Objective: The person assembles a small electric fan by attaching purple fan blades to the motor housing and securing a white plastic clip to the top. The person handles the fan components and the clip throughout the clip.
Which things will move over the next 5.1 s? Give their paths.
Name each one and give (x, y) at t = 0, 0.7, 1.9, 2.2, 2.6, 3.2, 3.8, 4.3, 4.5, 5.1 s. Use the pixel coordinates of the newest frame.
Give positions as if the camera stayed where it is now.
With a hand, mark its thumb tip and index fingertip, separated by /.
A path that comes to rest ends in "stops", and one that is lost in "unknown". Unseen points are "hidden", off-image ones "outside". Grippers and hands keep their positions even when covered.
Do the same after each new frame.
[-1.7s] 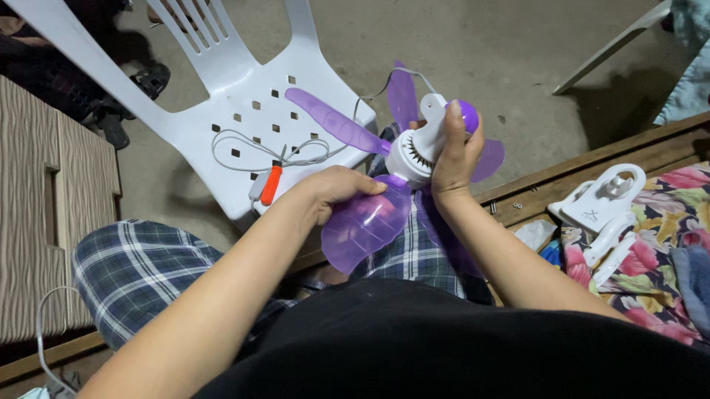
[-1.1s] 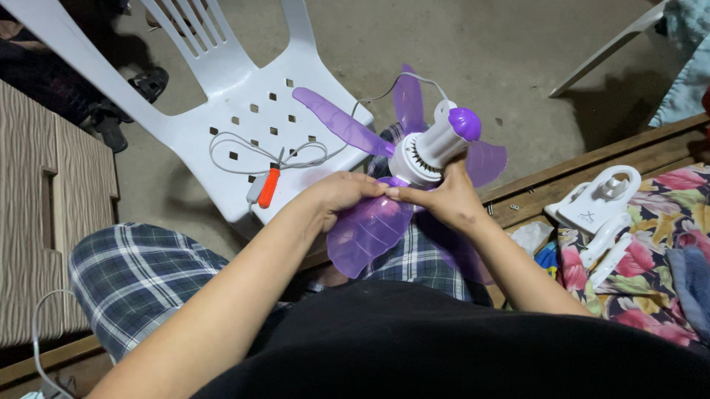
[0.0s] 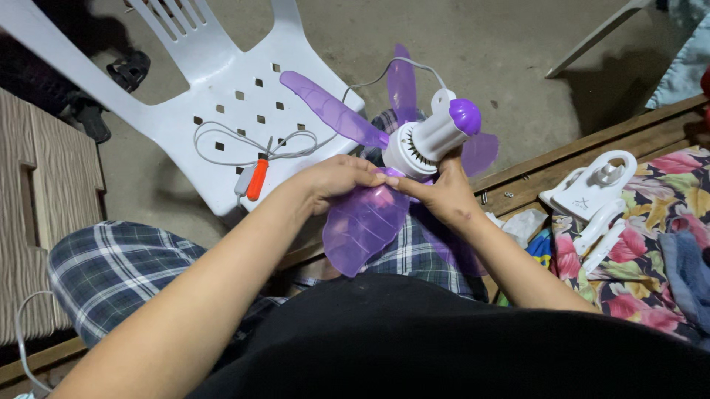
small white fan with purple blades and cord: (416, 150) (419, 150) (423, 149) (420, 146) (422, 138) (460, 85) (447, 108) (448, 171) (449, 175) (456, 180)
left hand: (381, 178)/(387, 182) (389, 173)/(396, 183) (393, 163)/(400, 174) (392, 162)/(401, 177) (372, 128)/(407, 162) (310, 91)/(332, 104) (343, 118)/(333, 87) (320, 92)/(321, 88) (352, 89)/(338, 81) (450, 141)/(456, 121)
right hand: (393, 183)/(420, 136) (396, 181)/(420, 138) (399, 173)/(430, 138) (421, 155)/(430, 132) (433, 137)/(431, 123) (487, 70)/(454, 75) (477, 89)/(438, 73) (484, 161)/(440, 135) (483, 168)/(447, 142) (475, 172)/(467, 142)

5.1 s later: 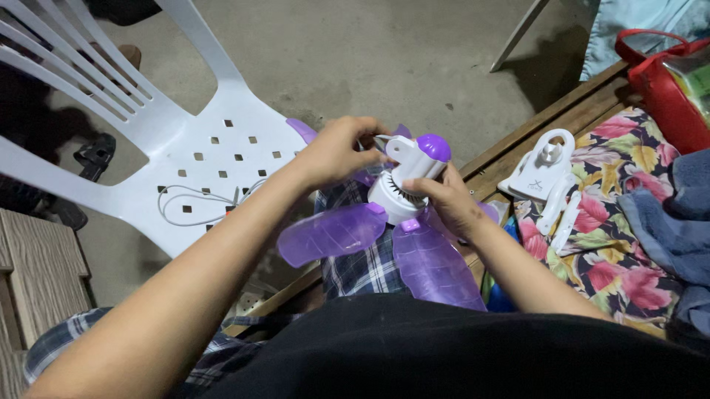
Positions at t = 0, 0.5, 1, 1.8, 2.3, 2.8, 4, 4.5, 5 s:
small white fan with purple blades and cord: (398, 195) (398, 204) (405, 206) (425, 200) (427, 199) (411, 193) (409, 191) (383, 194) (316, 216)
curved white plastic arm half: (552, 207) (552, 207) (552, 207) (570, 208) (533, 179) (442, 164) (345, 150) (304, 150) (209, 190)
curved white plastic arm half: (566, 223) (566, 223) (566, 223) (582, 216) (551, 179) (460, 166) (475, 161) (437, 140) (346, 152)
left hand: (383, 161)/(386, 140) (270, 140)/(280, 120) (256, 125)/(258, 119) (290, 160)/(295, 157) (286, 159)/(292, 157) (282, 162)/(284, 157) (341, 153)/(320, 128) (278, 138)/(281, 132) (183, 197)/(160, 173)
right hand: (412, 185)/(402, 157) (406, 198)/(392, 162) (456, 181)/(450, 159) (557, 225)/(560, 236) (526, 183)/(510, 177) (444, 184)/(426, 177) (428, 170)/(441, 164) (398, 158)/(398, 145) (314, 184)/(318, 162)

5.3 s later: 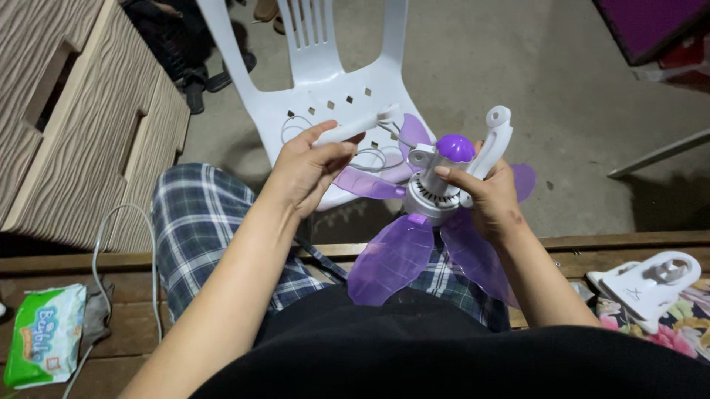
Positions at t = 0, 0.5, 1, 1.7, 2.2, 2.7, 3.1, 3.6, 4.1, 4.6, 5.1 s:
small white fan with purple blades and cord: (430, 196) (412, 206) (417, 204) (418, 205) stops
curved white plastic arm half: (355, 125) (355, 130) (356, 151) (350, 161) (342, 155) (361, 168) (373, 178) (372, 176) (359, 172) (362, 163) (363, 167)
curved white plastic arm half: (491, 147) (460, 153) (465, 151) (460, 153) (456, 155) (457, 156) (458, 155) (457, 154) (458, 153) (461, 153) (464, 151)
left hand: (344, 144)/(340, 122) (340, 146)/(344, 163) (339, 165)/(347, 151) (337, 157)/(351, 172) (341, 164)/(349, 153) (361, 181)/(358, 170) (359, 196)/(375, 174) (354, 194)/(371, 173) (357, 181)/(359, 164) (365, 171)/(363, 158) (366, 175)/(364, 164)
right hand: (442, 171)/(455, 157) (419, 182)/(427, 162) (423, 182)/(428, 160) (422, 182)/(424, 165) (419, 181)/(421, 168) (420, 182)/(423, 166) (421, 182)/(424, 164) (422, 181)/(426, 164) (421, 179)/(425, 163) (422, 178)/(432, 164) (425, 180)/(439, 161)

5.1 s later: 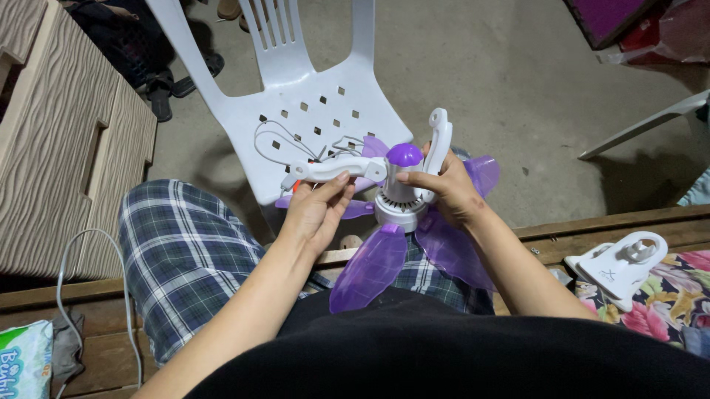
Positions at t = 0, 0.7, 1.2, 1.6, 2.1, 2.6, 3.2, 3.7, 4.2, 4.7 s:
small white fan with purple blades and cord: (399, 206) (401, 203) (407, 202) (428, 203) (434, 207) (434, 206) (443, 206) (447, 203) stops
curved white plastic arm half: (339, 168) (341, 170) (349, 163) (373, 157) (393, 167) (393, 171) (410, 166) (419, 163) (416, 165) (440, 167)
curved white plastic arm half: (438, 146) (442, 141) (458, 137) (490, 132) (495, 130) (498, 126) (504, 117) (498, 114) (491, 114) (487, 112)
left hand: (343, 176)/(340, 165) (344, 181)/(345, 166) (334, 171)/(347, 166) (351, 166)/(352, 155) (384, 174)/(379, 144) (379, 181)/(378, 168) (409, 183)/(397, 165) (415, 180)/(407, 165) (413, 185)/(406, 164) (493, 119)/(484, 113)
right hand: (401, 178)/(415, 158) (403, 179)/(426, 148) (412, 170)/(440, 145) (454, 168)/(470, 140) (466, 178)/(476, 138) (456, 178)/(477, 135) (454, 181)/(479, 122) (455, 179)/(473, 110) (456, 177)/(472, 122) (459, 174)/(474, 131)

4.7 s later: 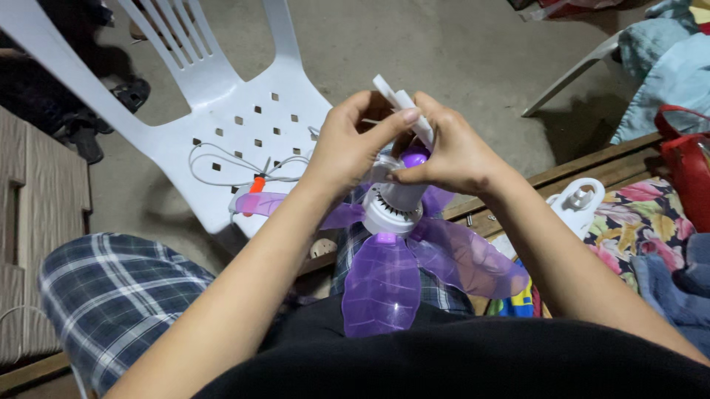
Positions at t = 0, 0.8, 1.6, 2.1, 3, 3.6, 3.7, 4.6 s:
curved white plastic arm half: (375, 172) (354, 177) (343, 186) (346, 193) stops
curved white plastic arm half: (407, 109) (322, 133) (334, 124) (365, 114) (332, 162) (327, 163) (327, 163) (337, 170)
left hand: (411, 117)/(406, 110) (292, 104)/(314, 110) (347, 112)/(349, 127) (367, 85)/(384, 114) (339, 136)/(354, 166) (336, 135)/(341, 164) (338, 137)/(341, 169) (336, 163)/(344, 176)
right hand: (394, 175)/(401, 129) (392, 178)/(389, 156) (397, 182)/(392, 159) stops

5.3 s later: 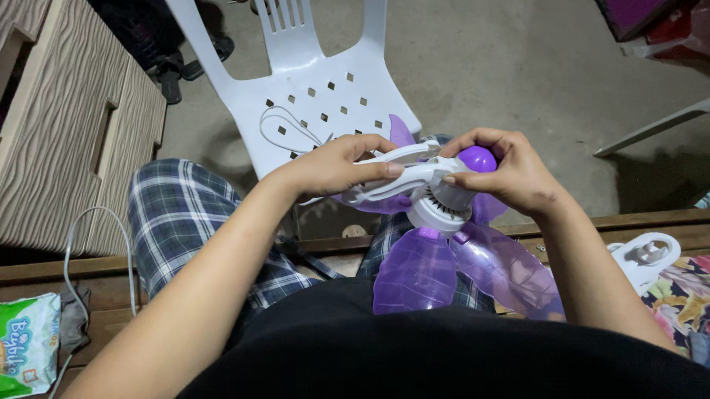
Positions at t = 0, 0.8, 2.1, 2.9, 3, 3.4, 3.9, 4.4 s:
small white fan with purple blades and cord: (442, 207) (442, 209) (450, 207) (453, 204) (454, 204) (455, 203) (456, 202) (486, 197)
curved white plastic arm half: (397, 184) (393, 188) (403, 183) (410, 174) (413, 173) (412, 171) (424, 175) (449, 172)
curved white plastic arm half: (399, 155) (383, 156) (403, 161) (417, 154) (420, 155) (417, 158) (429, 161) (455, 156)
left hand: (397, 171)/(398, 164) (373, 183)/(383, 157) (391, 176)/(402, 167) (395, 159)/(417, 159) (398, 164)/(415, 163) (412, 195)/(413, 161) (418, 199)/(423, 161) (430, 193)/(445, 148)
right hand: (448, 182)/(446, 159) (451, 183)/(447, 161) (458, 186)/(454, 160) (462, 181)/(455, 150) (461, 180)/(455, 153) (461, 179)/(455, 152) (472, 189)/(466, 157) (512, 190)/(508, 153)

